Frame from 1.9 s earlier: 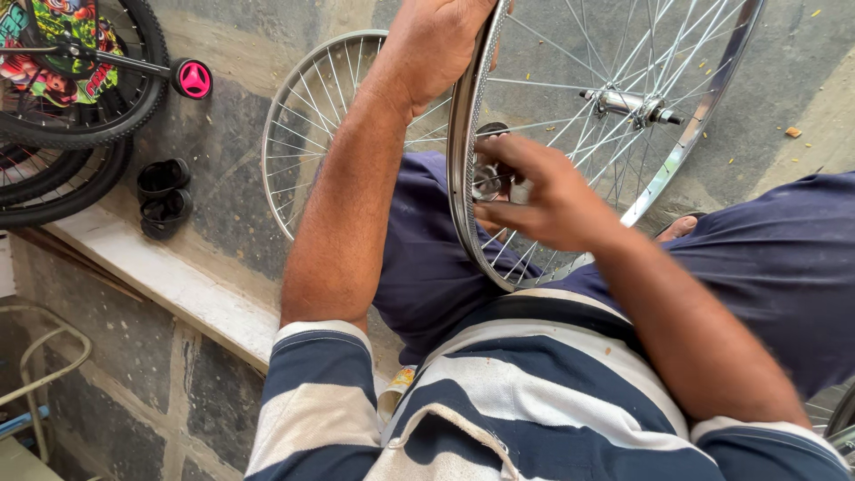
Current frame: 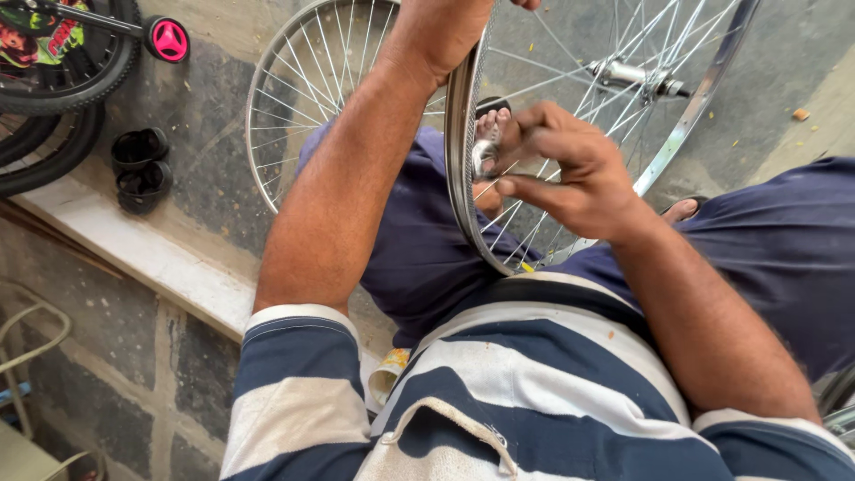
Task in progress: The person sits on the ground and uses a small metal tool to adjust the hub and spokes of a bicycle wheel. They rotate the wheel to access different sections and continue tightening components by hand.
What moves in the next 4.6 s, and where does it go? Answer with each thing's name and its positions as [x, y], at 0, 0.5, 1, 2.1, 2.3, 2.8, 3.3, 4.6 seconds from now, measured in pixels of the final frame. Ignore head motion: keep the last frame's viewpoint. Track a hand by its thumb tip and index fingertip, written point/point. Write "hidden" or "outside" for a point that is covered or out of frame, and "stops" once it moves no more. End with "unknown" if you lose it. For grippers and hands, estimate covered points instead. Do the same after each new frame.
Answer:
chrome spoked bicycle wheel: hidden [628, 78] [624, 77] [625, 81] [628, 80] [633, 68] [638, 55] [644, 66]
small round metal spoke wrench: [484, 158] [489, 164] [482, 160] [483, 164] [485, 161] [482, 170] [514, 142] [494, 176]
right hand: [475, 194]/[479, 158] [488, 183]/[499, 141] [474, 189]/[474, 152] [470, 192]/[481, 174] [480, 189]/[485, 156] [481, 197]/[484, 169] [515, 173]/[524, 150] [496, 192]/[495, 156]

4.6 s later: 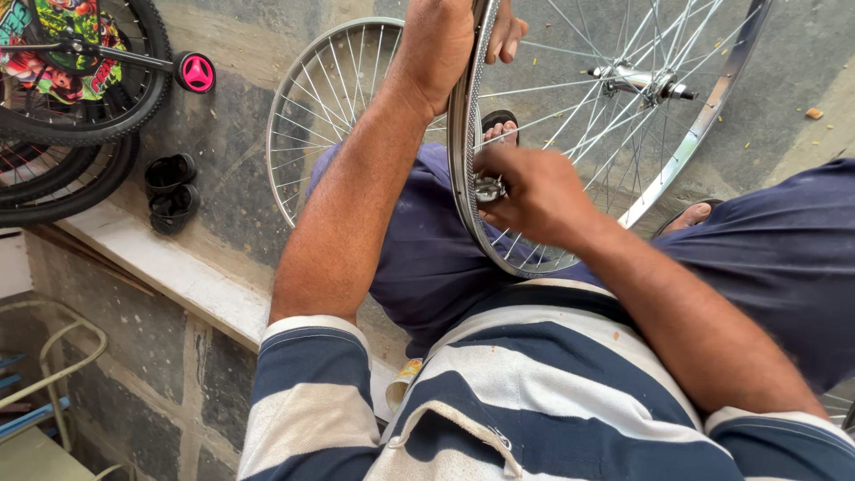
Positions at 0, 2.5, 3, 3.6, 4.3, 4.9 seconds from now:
small round metal spoke wrench: [489, 188] [511, 159] [489, 179] [488, 177] [495, 179] [495, 179]
right hand: [492, 204]/[490, 170] [511, 189]/[516, 164] [482, 195]/[480, 176] [492, 200]/[490, 163] [498, 201]/[496, 165] [492, 198]/[494, 153]

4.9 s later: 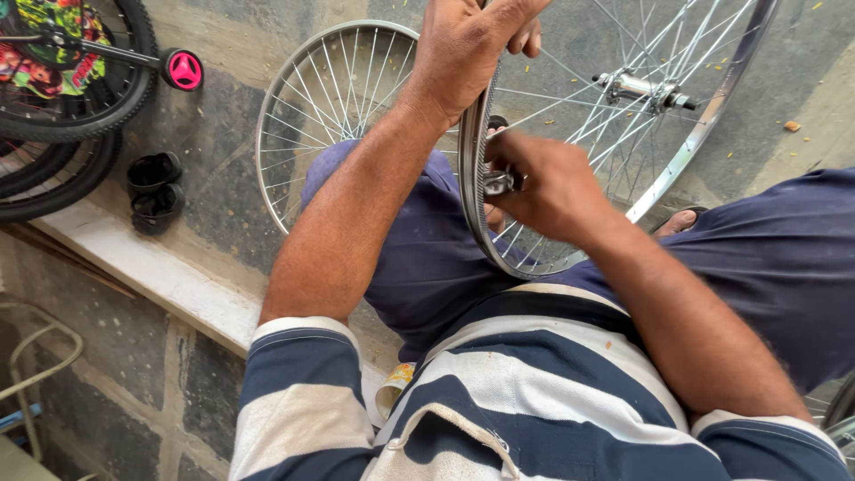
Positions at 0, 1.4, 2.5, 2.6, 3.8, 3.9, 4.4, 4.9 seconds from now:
chrome spoked bicycle wheel: [632, 90] hidden [618, 98] [620, 98] [618, 108] [618, 109] [624, 99] [626, 102]
small round metal spoke wrench: [497, 182] [485, 180] [482, 179] [484, 181] [473, 185] [489, 175] [477, 171] [486, 174]
right hand: [493, 201]/[497, 156] [483, 198]/[481, 174] [474, 205]/[482, 190] [488, 201]/[490, 156] [488, 191]/[484, 174] [498, 186]/[500, 163] [486, 178]/[482, 160] [480, 198]/[485, 171]

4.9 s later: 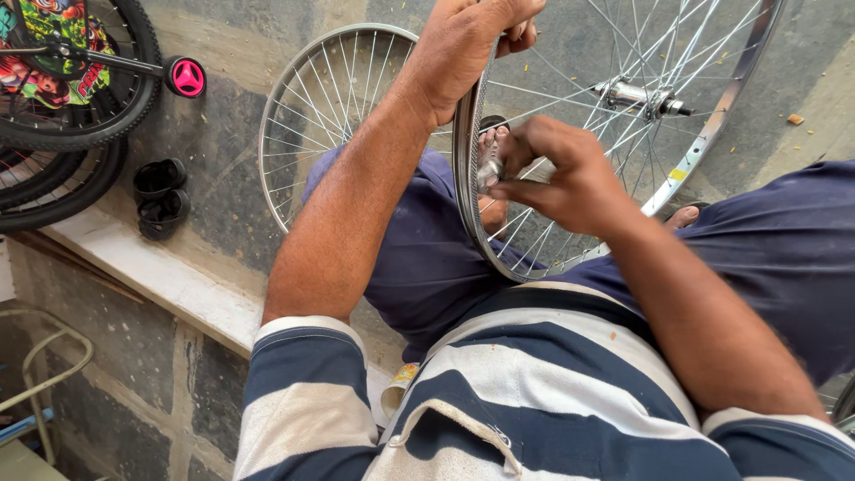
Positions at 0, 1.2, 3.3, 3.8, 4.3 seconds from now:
right hand: [483, 198]/[488, 171] [493, 198]/[492, 154] [493, 187]/[491, 148] [492, 199]/[483, 161] [484, 192]/[493, 170]

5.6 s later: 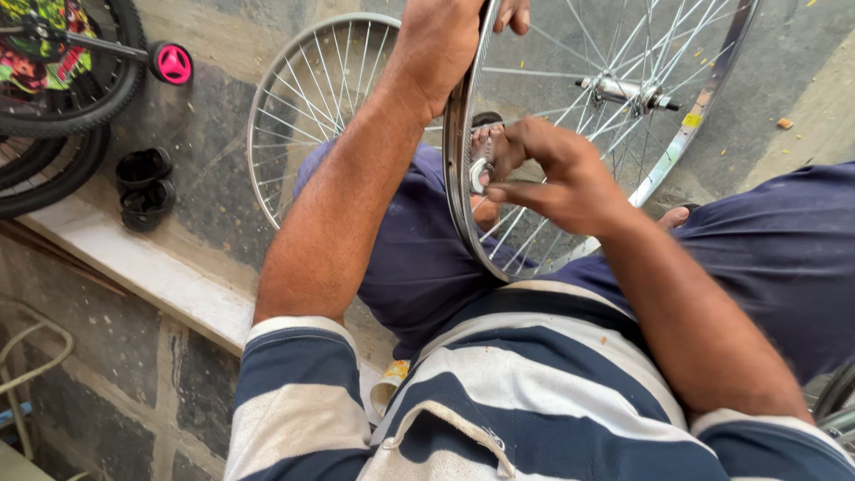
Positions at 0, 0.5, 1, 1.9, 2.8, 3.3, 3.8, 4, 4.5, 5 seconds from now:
chrome spoked bicycle wheel: [615, 91] [619, 89] [618, 90] [617, 92] [613, 100] [611, 101] [606, 104] [602, 112] [603, 97] [627, 93]
small round metal spoke wrench: [478, 175] [485, 177] [489, 187] [479, 156] [481, 166] [478, 162] [476, 163] [472, 177] [518, 146] [485, 176]
right hand: [479, 198]/[482, 176] [484, 197]/[484, 155] [494, 206]/[498, 181] [475, 191]/[472, 151] [479, 185]/[485, 131] [481, 189]/[474, 151] [481, 196]/[467, 146] [485, 187]/[480, 164] [518, 175]/[529, 149] [492, 191]/[499, 176]

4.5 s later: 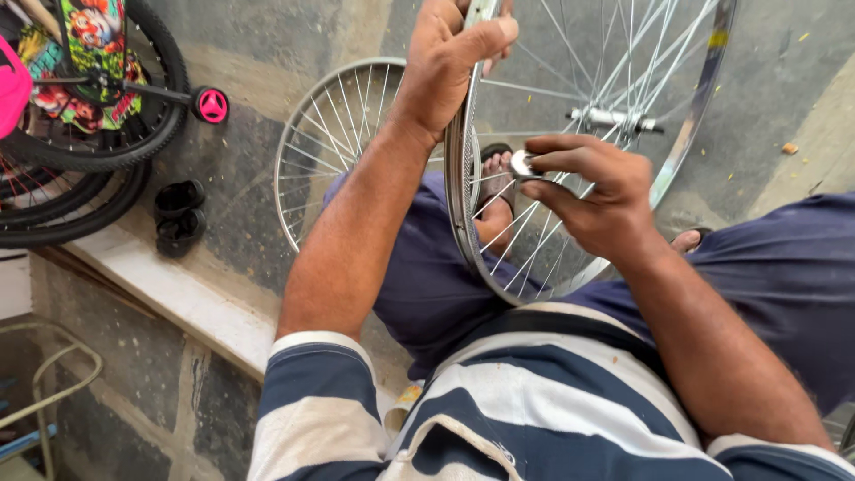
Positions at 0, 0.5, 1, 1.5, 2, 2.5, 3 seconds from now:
chrome spoked bicycle wheel: [604, 119] [625, 115] [599, 124] [589, 131] [591, 129] [611, 120] [615, 123]
small round metal spoke wrench: [524, 164] [492, 192] [478, 204] [476, 204] [478, 210] [515, 126] [497, 139]
left hand: [513, 29]/[512, 25] [509, 7]/outside [483, 5]/outside [485, 5]/outside [502, 6]/outside [510, 34]/outside [523, 37]/outside
right hand: [524, 191]/[534, 167] [499, 206]/[506, 192] [487, 221]/[489, 185] [469, 225]/[467, 207] [489, 213]/[476, 193] [511, 148]/[520, 123] [486, 161]/[492, 117]

